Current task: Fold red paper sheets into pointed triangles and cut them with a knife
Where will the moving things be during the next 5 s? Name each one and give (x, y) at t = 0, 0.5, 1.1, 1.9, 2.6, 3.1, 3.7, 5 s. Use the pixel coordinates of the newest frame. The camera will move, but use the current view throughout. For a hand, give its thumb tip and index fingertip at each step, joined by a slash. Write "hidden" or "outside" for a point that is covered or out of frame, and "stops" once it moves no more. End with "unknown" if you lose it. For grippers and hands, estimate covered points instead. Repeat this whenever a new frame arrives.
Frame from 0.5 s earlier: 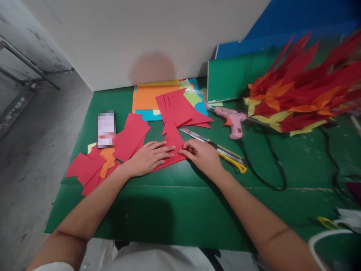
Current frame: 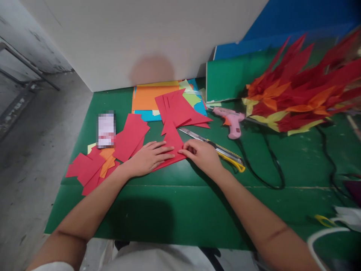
right hand: (180, 148)/(186, 153) (186, 150)/(190, 155) (193, 157)/(188, 160) (171, 173)/(167, 166) (154, 185)/(149, 178) (179, 159)/(171, 156) (182, 159)/(171, 156) (160, 181)/(152, 170)

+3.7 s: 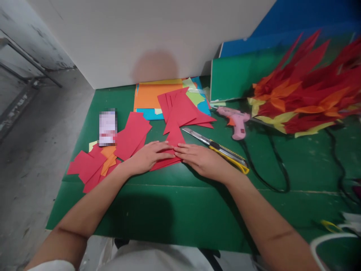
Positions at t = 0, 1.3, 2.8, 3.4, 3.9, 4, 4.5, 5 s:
left hand: (163, 156)/(175, 156) (164, 159)/(173, 157) (169, 163)/(175, 155) stops
right hand: (184, 159)/(173, 155) (161, 181)/(153, 169) (181, 165)/(175, 159) (183, 165)/(175, 161) (177, 171)/(171, 164) (175, 172)/(170, 165) (193, 160)/(192, 164) (192, 162)/(182, 159)

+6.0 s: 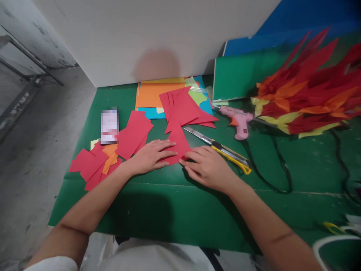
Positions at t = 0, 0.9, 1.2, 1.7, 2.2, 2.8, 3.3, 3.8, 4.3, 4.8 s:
yellow utility knife: (221, 148) (221, 148) (221, 148) (221, 148) (221, 148) (211, 141) (212, 145) (214, 148) (215, 150) (218, 155)
left hand: (171, 162)/(177, 154) (168, 157)/(176, 154) (168, 157)/(176, 154) (164, 157)/(177, 153) (167, 157)/(176, 153) (171, 167)/(176, 150) (168, 164)/(174, 151) (167, 163)/(174, 154) (165, 154)/(176, 150) (164, 154)/(176, 150)
right hand: (185, 165)/(182, 164) (180, 168)/(177, 167) (161, 177)/(155, 171) (160, 175)/(155, 168) (161, 179)/(156, 173) (208, 142)/(203, 133) (207, 144)/(198, 138) (205, 146)/(193, 143) (199, 152)/(191, 150) (204, 155)/(193, 154)

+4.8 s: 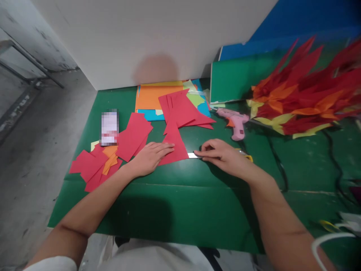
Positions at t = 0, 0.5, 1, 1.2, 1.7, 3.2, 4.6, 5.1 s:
red paper sheet: (175, 149) (176, 150) (175, 150) (176, 150) (175, 150) (174, 150) (165, 150) (165, 150)
yellow utility knife: (215, 155) (212, 158) (212, 160) (211, 161) (208, 161) (182, 172) (232, 152) (232, 152)
red paper offcut strip: hidden hidden hidden hidden hidden hidden (167, 154) (129, 131)
left hand: (164, 155)/(175, 151) (167, 157)/(176, 151) (160, 154)/(175, 151) (161, 153)/(175, 150) (161, 153)/(175, 151) (162, 150)/(174, 151) (161, 154)/(169, 149) (131, 130)/(125, 119)
right hand: (202, 156)/(192, 155) (196, 159)/(189, 159) (197, 161)/(190, 163) (194, 161)/(187, 163) (193, 163)/(186, 164) (176, 175)/(170, 178) (236, 132)/(239, 129) (235, 135)/(237, 134)

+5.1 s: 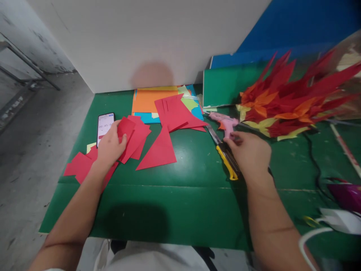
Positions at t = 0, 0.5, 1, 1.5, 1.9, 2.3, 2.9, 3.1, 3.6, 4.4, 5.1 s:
red paper sheet: (161, 152) (161, 152) (166, 150) (174, 148) (176, 150) (169, 146) (170, 148) (170, 149) (175, 155) (183, 144) (191, 138)
red paper offcut strip: (125, 133) (121, 143) stops
left hand: (127, 132)/(121, 121) (149, 146)/(146, 130) (162, 159)/(163, 140) (167, 153)/(164, 143) (175, 166)/(164, 138) (159, 147)/(161, 142) (159, 147)/(159, 143) (158, 147)/(159, 143) (161, 152)/(164, 145) (160, 155)/(161, 141) (164, 158)/(164, 146)
right hand: (226, 137)/(228, 136) (226, 136)/(228, 135) (220, 134)/(219, 127) (186, 152)/(186, 134) (184, 155)/(185, 137) (186, 152)/(184, 137) (186, 153)/(182, 138) (188, 151)/(190, 130) (184, 162)/(178, 148) (192, 149)/(188, 147) (199, 143)/(197, 141)

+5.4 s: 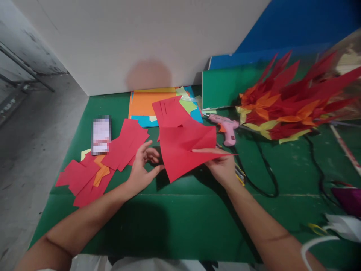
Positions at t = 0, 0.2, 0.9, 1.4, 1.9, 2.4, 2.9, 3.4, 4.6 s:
red paper sheet: (187, 151) (184, 158) (162, 136) (174, 153) (174, 152) (174, 153) (173, 163) (178, 166) (180, 162)
left hand: (163, 166)/(153, 142) (168, 171)/(167, 153) (156, 153)/(158, 151) (165, 166)/(164, 155) (162, 160)/(158, 161) (164, 162)/(159, 163) (163, 161)/(163, 153) (168, 168)/(168, 163) (168, 161)/(165, 159)
right hand: (195, 154)/(193, 153) (193, 159)/(188, 157) (176, 243)/(168, 246) (186, 160)/(181, 151) (186, 159)/(185, 155) (187, 157)/(187, 153) (184, 159)/(192, 160) (188, 154)/(195, 143) (176, 161)/(175, 156)

